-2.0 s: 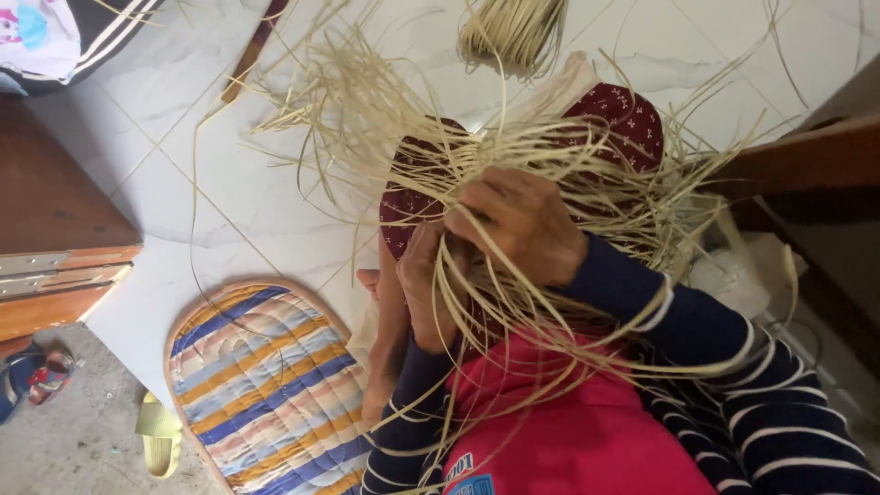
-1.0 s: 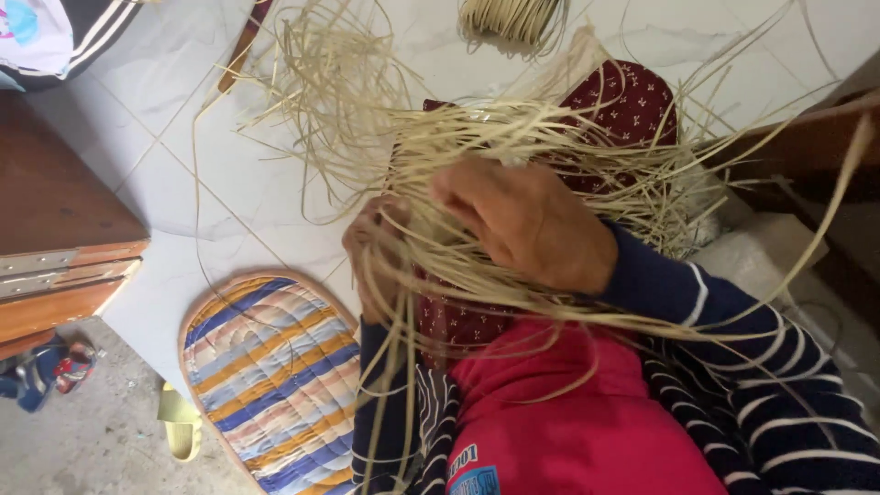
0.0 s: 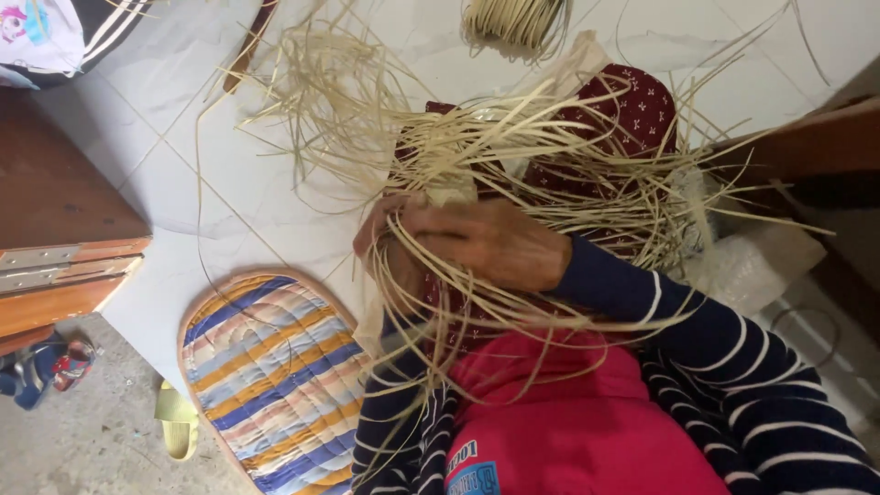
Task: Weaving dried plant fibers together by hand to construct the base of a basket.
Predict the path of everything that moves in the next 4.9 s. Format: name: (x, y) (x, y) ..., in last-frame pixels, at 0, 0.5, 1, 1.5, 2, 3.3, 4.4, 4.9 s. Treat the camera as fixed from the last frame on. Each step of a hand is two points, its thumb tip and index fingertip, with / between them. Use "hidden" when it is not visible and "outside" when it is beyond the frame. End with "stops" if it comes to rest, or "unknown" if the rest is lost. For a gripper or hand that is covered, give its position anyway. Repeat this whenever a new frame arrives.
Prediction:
partly woven straw basket base: (444, 179) (465, 184) (450, 174) (457, 174) (468, 173) (490, 144) (484, 166) (476, 169)
left hand: (435, 209)/(430, 195) (155, 127)/(175, 129) (405, 180)/(420, 222) (446, 155)/(423, 208) (475, 165)/(457, 168) (459, 160)/(452, 156) (478, 197)/(466, 205) (449, 216)/(449, 220)
right hand: (437, 235)/(408, 243) (504, 270)/(501, 274) (513, 294)/(511, 303) (587, 246)/(542, 241) (527, 173)/(519, 167) (284, 299)/(193, 277) (474, 238)/(499, 196) (472, 234)/(502, 199)

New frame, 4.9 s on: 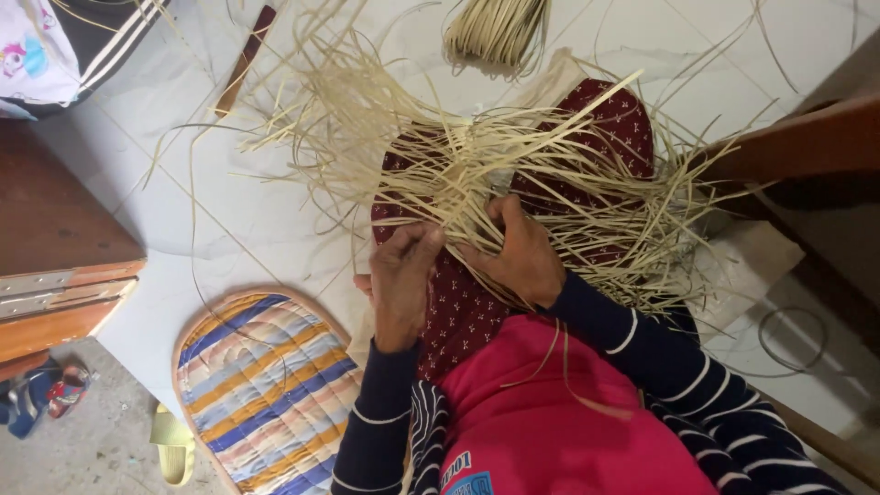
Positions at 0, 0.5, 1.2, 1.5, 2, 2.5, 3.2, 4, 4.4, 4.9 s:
left hand: (441, 227)/(442, 231) (446, 218)/(448, 223) (461, 228)/(463, 233) (453, 225)/(461, 231) (460, 227)/(466, 237) (465, 227)/(471, 236) (445, 234)/(456, 224) (463, 233)/(459, 232) (457, 230)/(450, 220) (454, 237)/(449, 230)
right hand: (465, 245)/(493, 210) (520, 248)/(516, 266) (464, 219)/(465, 216) (473, 230)/(462, 232) (484, 227)/(476, 224) (468, 219)/(466, 221) (478, 246)/(470, 243) (464, 220)/(455, 216) (468, 242)/(460, 233) (441, 217)/(446, 215)

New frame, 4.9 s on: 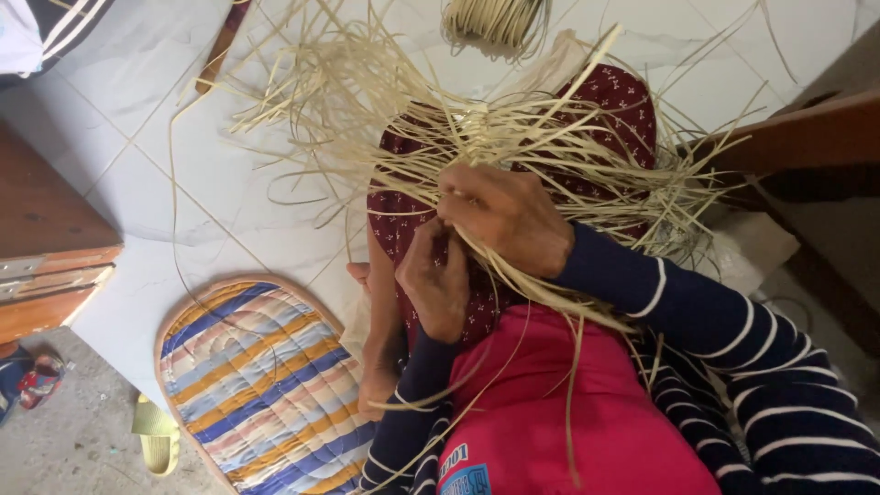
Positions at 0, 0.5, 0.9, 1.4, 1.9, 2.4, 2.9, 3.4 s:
left hand: (456, 227)/(451, 220) (451, 220)/(451, 216) (456, 226)/(461, 231) (438, 234)/(448, 229) (473, 231)/(466, 224) (444, 222)/(456, 224) (454, 207)/(453, 210) (471, 206)/(466, 212)
right hand: (443, 206)/(449, 204) (468, 228)/(460, 224) (469, 220)/(448, 216) (457, 223)/(438, 211) (457, 207)/(455, 217) (489, 244)/(471, 219) (475, 222)/(467, 223) (448, 203)/(458, 202)

